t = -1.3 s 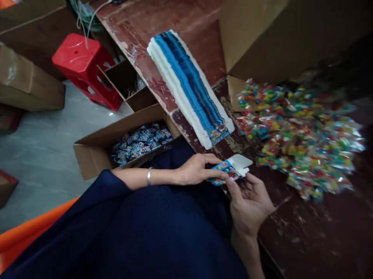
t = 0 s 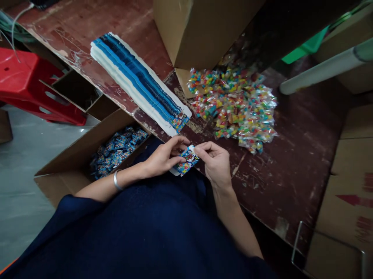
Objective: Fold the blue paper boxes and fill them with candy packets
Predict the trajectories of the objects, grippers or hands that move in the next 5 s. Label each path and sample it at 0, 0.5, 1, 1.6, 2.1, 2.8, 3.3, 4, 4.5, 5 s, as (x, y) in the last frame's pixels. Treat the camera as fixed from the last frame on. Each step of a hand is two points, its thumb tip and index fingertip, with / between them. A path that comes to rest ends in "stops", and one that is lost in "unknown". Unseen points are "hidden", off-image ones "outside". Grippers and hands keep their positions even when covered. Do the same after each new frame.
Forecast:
small blue paper box: (186, 161) (180, 173) (174, 157) (192, 152) (190, 161) (178, 159) hidden hidden hidden hidden
small blue paper box: hidden hidden hidden hidden hidden (180, 122) (182, 122) (182, 153) (190, 150) (187, 159)
left hand: (186, 161)/(190, 145) (186, 167)/(180, 158) (174, 160)/(173, 158) (194, 157)/(192, 136) (197, 163)/(187, 146) (179, 158)/(183, 149) (155, 143)/(156, 138) (186, 158)/(190, 152) (193, 151)/(186, 132) (194, 157)/(186, 144)
right hand: (194, 147)/(196, 151) (210, 143)/(210, 139) (232, 136)/(230, 138) (201, 150)/(200, 139) (199, 150)/(206, 147) (191, 146)/(186, 150) (173, 136)/(175, 130) (184, 159)/(188, 142) (194, 149)/(204, 139) (194, 147)/(195, 151)

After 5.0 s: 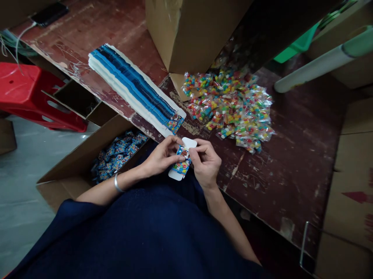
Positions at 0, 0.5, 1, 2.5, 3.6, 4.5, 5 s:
small blue paper box: (182, 161) (180, 158) (178, 165) (186, 157) (184, 157) (152, 146) hidden
left hand: (189, 158)/(181, 146) (186, 160)/(178, 144) (185, 160)/(178, 152) (182, 160)/(183, 153) (189, 155)/(182, 144) (154, 151)/(161, 148) (170, 143)/(164, 146)
right hand: (189, 149)/(190, 153) (186, 146)/(190, 146) (195, 147)/(190, 149) (205, 145)/(199, 147) (191, 148)/(197, 144) (173, 146)/(176, 136) (177, 139)/(173, 139)

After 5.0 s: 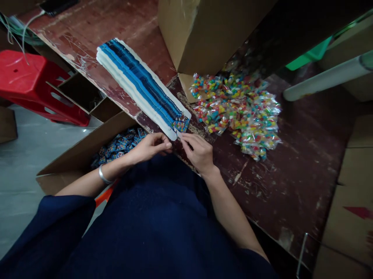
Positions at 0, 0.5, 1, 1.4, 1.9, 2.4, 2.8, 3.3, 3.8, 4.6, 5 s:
small blue paper box: (181, 126) (186, 155) (192, 154) (188, 164) (186, 160) (185, 167) (167, 176) (186, 151) (192, 151) (182, 163) (179, 159)
clear candy packet: hidden hidden hidden hidden hidden hidden (212, 128) (209, 143) hidden hidden hidden
left hand: (176, 145)/(170, 147) (187, 159)/(194, 153) (191, 155)/(189, 141) (193, 162)/(190, 153) (188, 161)/(184, 148) (189, 159)/(181, 149) (160, 179)/(171, 169) (186, 161)/(183, 153) (193, 156)/(189, 131) (188, 159)/(187, 148) (182, 158)/(190, 144)
right hand: (183, 141)/(179, 141) (185, 160)/(191, 141) (193, 154)/(205, 144) (195, 152)/(196, 157) (191, 149)/(195, 150) (189, 162)/(190, 149) (209, 131)/(210, 128) (219, 140)/(221, 142) (197, 152)/(202, 141) (191, 153)/(199, 152) (188, 147)/(192, 151)

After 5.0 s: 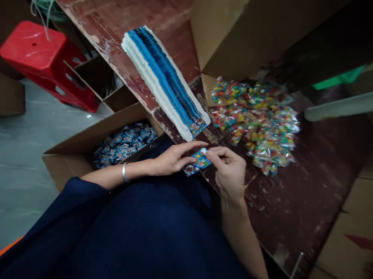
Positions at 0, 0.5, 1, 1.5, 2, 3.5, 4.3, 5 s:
stack of flat blue box blanks: (166, 81) (166, 81) (170, 90) (174, 95) (177, 93) stops
pile of colorful candy packets: (258, 122) (258, 122) (258, 122) (258, 122) (258, 122) (261, 139) (264, 143) (264, 143)
left hand: (199, 161)/(209, 148) (158, 145)/(168, 142) (181, 84)/(182, 65) (189, 104)/(192, 85) (198, 126)/(208, 111) (259, 131)/(259, 113) (240, 130)/(246, 123) (213, 164)/(200, 167)
right hand: (206, 151)/(209, 156) (205, 145)/(203, 138) (176, 119)/(180, 100) (182, 131)/(189, 110) (191, 145)/(202, 124) (286, 144)/(283, 141) (237, 169)/(243, 156) (215, 173)/(212, 167)

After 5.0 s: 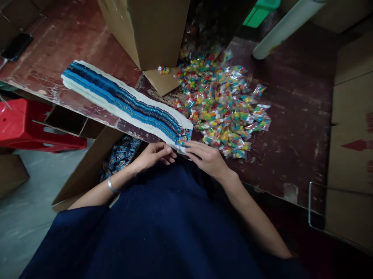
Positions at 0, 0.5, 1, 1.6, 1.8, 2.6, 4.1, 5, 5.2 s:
small blue paper box: (184, 139) (180, 156) (185, 154) (182, 163) (181, 161) (179, 169) (190, 160) (176, 160) (142, 148)
left hand: (174, 148)/(172, 154) (181, 161)/(187, 148) (187, 157)/(183, 148) (188, 163)/(178, 149) (185, 162)/(178, 147) (179, 165)/(170, 156) (195, 164)/(191, 151) (176, 160)/(179, 150) (147, 153)/(153, 146)
right hand: (188, 153)/(183, 150) (181, 169)/(184, 147) (190, 157)/(200, 145) (193, 153)/(197, 149) (189, 154)/(192, 153) (215, 145)/(221, 139) (195, 154)/(196, 155) (187, 150)/(185, 152) (178, 153)/(181, 139)

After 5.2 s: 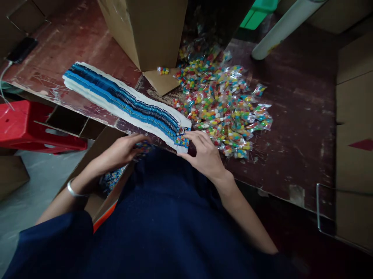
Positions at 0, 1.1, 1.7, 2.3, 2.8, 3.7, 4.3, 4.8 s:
small blue paper box: (182, 140) (176, 160) (184, 153) (181, 155) (179, 157) (172, 157) (189, 153) (188, 160)
left hand: (146, 152)/(153, 145) (182, 166)/(188, 160) (188, 155)/(183, 139) (183, 157)/(176, 143) (182, 159)/(184, 140) (171, 159)/(170, 155) (190, 158)/(186, 139) (192, 162)/(183, 145)
right hand: (178, 152)/(181, 138) (182, 164)/(190, 159) (190, 146)/(191, 139) (184, 145)/(188, 144) (185, 143)/(190, 150) (235, 129)/(232, 130) (196, 147)/(194, 137) (195, 148)/(201, 143)

